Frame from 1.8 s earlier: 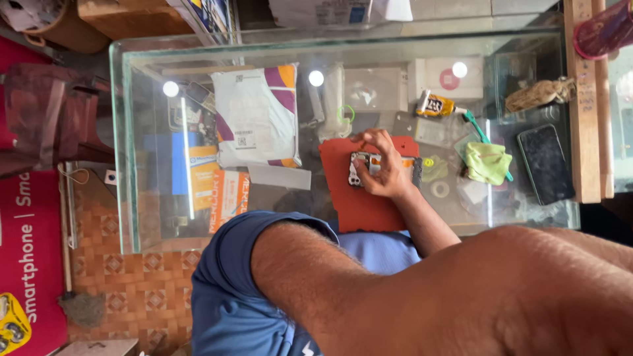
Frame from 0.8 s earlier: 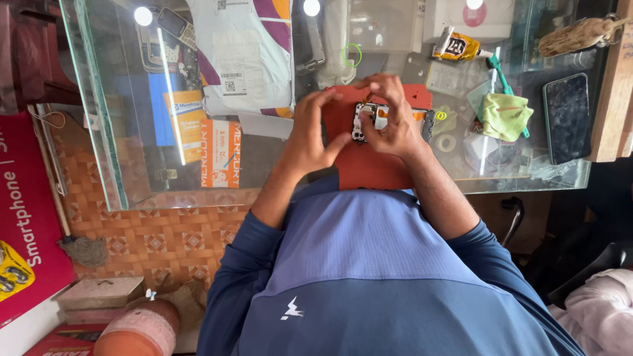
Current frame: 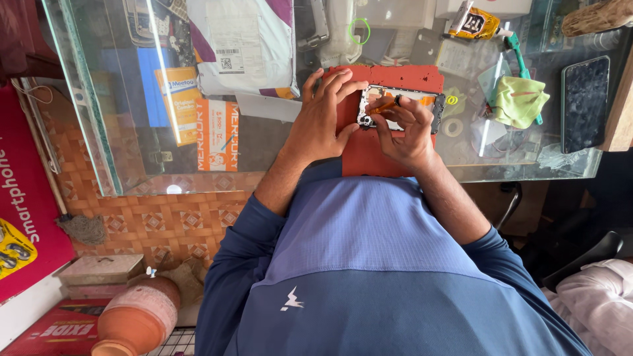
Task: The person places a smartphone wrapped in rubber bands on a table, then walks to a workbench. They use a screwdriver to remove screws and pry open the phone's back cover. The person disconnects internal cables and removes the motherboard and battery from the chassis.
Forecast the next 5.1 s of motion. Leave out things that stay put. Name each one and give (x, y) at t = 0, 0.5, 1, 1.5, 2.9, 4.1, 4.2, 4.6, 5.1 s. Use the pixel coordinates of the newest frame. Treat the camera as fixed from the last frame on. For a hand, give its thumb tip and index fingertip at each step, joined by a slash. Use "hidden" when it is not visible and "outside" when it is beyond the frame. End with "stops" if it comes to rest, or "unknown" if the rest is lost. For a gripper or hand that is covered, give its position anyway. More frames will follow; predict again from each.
orange precision screwdriver: (384, 105) (381, 115) (369, 124) (376, 116) (381, 123) (449, 77) (472, 70) (499, 71) (497, 86)
small white motherboard cover bracket: (364, 109) (364, 109) (364, 109) (366, 106) (370, 105) (352, 88) (356, 81) stops
left hand: (359, 127)/(352, 78) (358, 125)/(351, 79) (355, 121)/(349, 77) (358, 124)/(349, 77) (355, 123)/(348, 73) (339, 118)/(326, 51) (339, 118)/(326, 54) (360, 139)/(358, 79) (366, 134)/(375, 76)
right hand: (376, 117)/(400, 100) (371, 125)/(389, 111) (366, 136)/(371, 132) (360, 122)/(377, 110) (377, 126)/(389, 114) (435, 88)/(481, 56) (463, 83)/(494, 56) (491, 97)/(496, 82) (400, 141)/(414, 85)

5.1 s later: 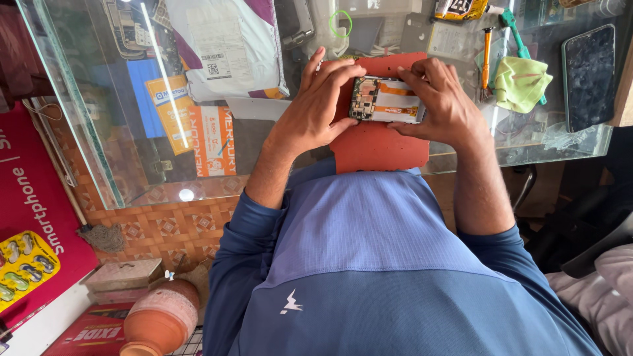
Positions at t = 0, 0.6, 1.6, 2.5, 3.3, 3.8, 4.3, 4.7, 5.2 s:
opened smartphone with orange flex cables: (390, 101) (369, 97) (375, 111) (374, 115) (375, 114) (375, 113) (375, 114) (374, 114) (382, 118)
orange precision screwdriver: (486, 62) (486, 62) (513, 43) (390, 81) (383, 78) (378, 80) (383, 76) (398, 70) (415, 66)
left hand: (358, 124)/(357, 64) (358, 100)/(355, 73) (367, 132)/(333, 86) (369, 140)/(334, 100) (370, 138)/(336, 99) (370, 138)/(336, 99) (369, 137)/(335, 98) (358, 111)/(341, 97) (362, 94)/(360, 90)
right hand: (394, 128)/(402, 69) (365, 128)/(395, 73) (505, 59)/(511, 50) (383, 89)/(407, 77) (368, 89)/(384, 69) (374, 93)/(392, 69) (379, 85)/(398, 64) (390, 79)/(424, 50) (404, 76)/(445, 47)

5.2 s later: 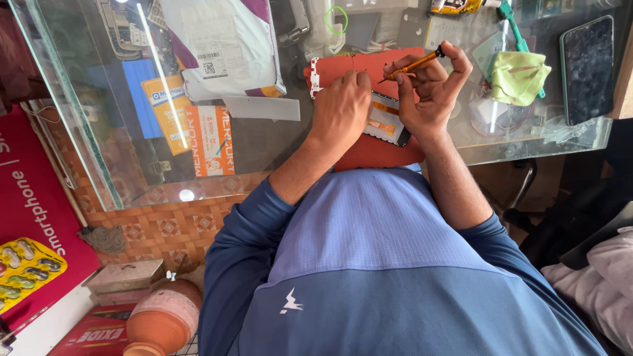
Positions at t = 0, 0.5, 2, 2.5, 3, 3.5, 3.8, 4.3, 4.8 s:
opened smartphone with orange flex cables: (381, 118) (383, 119) (374, 115) (376, 116) (375, 117) (375, 117) (377, 116) (372, 112) (357, 103)
orange precision screwdriver: (413, 65) (424, 65) (414, 67) (418, 67) (439, 67) (513, 50) (519, 57) stops
left hand: (360, 94)/(358, 89) (359, 86)/(356, 83) (336, 86)/(330, 86) (350, 97)/(342, 94) (328, 80)/(322, 82) (326, 100)/(323, 80) (355, 142)/(340, 85) (361, 133)/(333, 73) (362, 113)/(357, 84)
right hand: (402, 75)/(443, 46) (402, 75)/(443, 48) (394, 81)/(433, 50) (394, 81)/(433, 49) (414, 75)/(460, 50) (492, 77)/(512, 53) (458, 92)/(473, 69) (375, 139)/(390, 90) (375, 134)/(398, 89)

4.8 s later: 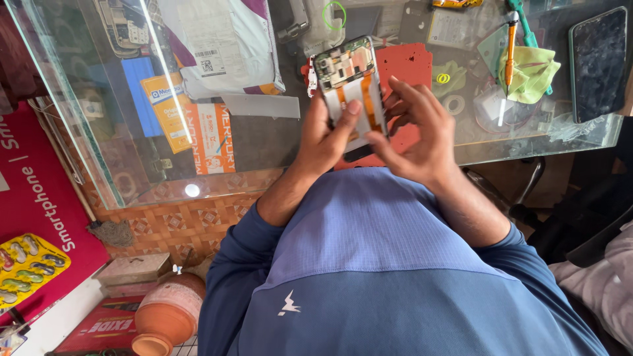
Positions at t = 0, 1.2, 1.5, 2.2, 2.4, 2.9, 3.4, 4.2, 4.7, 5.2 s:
opened smartphone with orange flex cables: (353, 97) (372, 112) (375, 112) (374, 111) (376, 111) (378, 114) (377, 125) (384, 171) (387, 187) (379, 127)
left hand: (358, 108)/(353, 78) (371, 129)/(365, 97) (376, 130)/(371, 99) (374, 130)/(369, 98) (376, 130)/(370, 98) (378, 132)/(371, 101) (378, 142)/(370, 116) (389, 164)/(380, 152) (401, 177)/(383, 163) (380, 145)/(373, 117)
right hand: (372, 129)/(394, 83) (392, 102)/(429, 84) (400, 103)/(424, 80) (398, 96)/(431, 78) (402, 99)/(422, 80) (402, 99)/(426, 81) (399, 106)/(411, 112) (398, 157)/(423, 166) (410, 168)/(434, 180) (404, 133)/(431, 140)

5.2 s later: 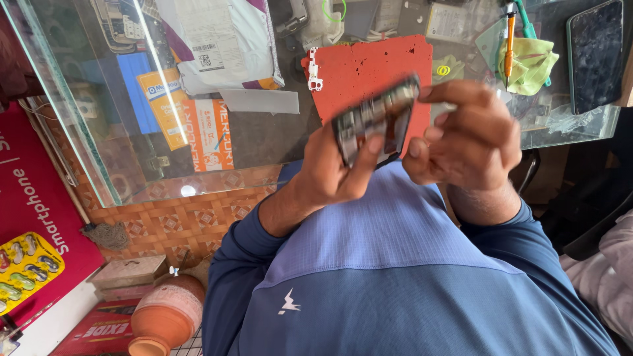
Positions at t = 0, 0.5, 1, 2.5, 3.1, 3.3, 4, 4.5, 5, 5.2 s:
opened smartphone with orange flex cables: (378, 124) (375, 104) (376, 102) (370, 115) (368, 117) stops
left hand: (379, 142)/(372, 113) (374, 124)/(363, 86) (380, 126)/(366, 81) (364, 107)/(369, 83) (374, 106)/(369, 80) (378, 109)/(366, 81) (378, 125)/(358, 66) (367, 127)/(359, 66) (368, 126)/(360, 70) (368, 125)/(361, 74)
right hand: (404, 129)/(432, 137) (378, 107)/(419, 94) (378, 102)/(408, 76) (406, 100)/(409, 81) (393, 111)/(395, 107) (394, 118)/(392, 108) (372, 110)/(379, 62) (375, 104)/(379, 64) (376, 98)/(379, 69) (371, 98)/(376, 66)

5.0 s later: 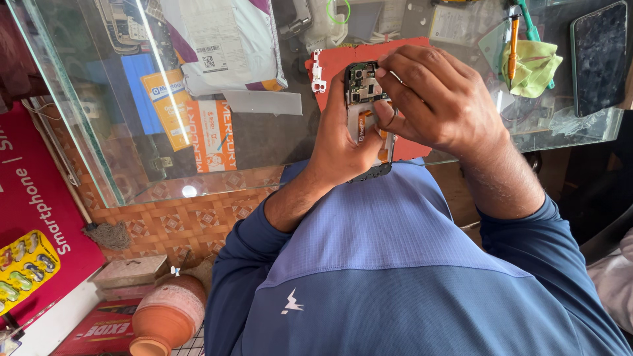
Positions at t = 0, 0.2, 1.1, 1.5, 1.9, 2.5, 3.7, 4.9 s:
left hand: (373, 127)/(366, 71) (373, 127)/(366, 75) (376, 128)/(371, 66) (347, 89)/(378, 63) (330, 84)/(375, 56) (336, 110)/(373, 75) (359, 122)/(384, 83) (336, 85)/(378, 63)
right hand: (381, 99)/(386, 71) (376, 99)/(382, 67) (377, 108)/(384, 67) (379, 102)/(391, 62) (422, 94)/(432, 69) (416, 97)/(416, 96) (418, 92)/(426, 91) (411, 90)/(415, 94)

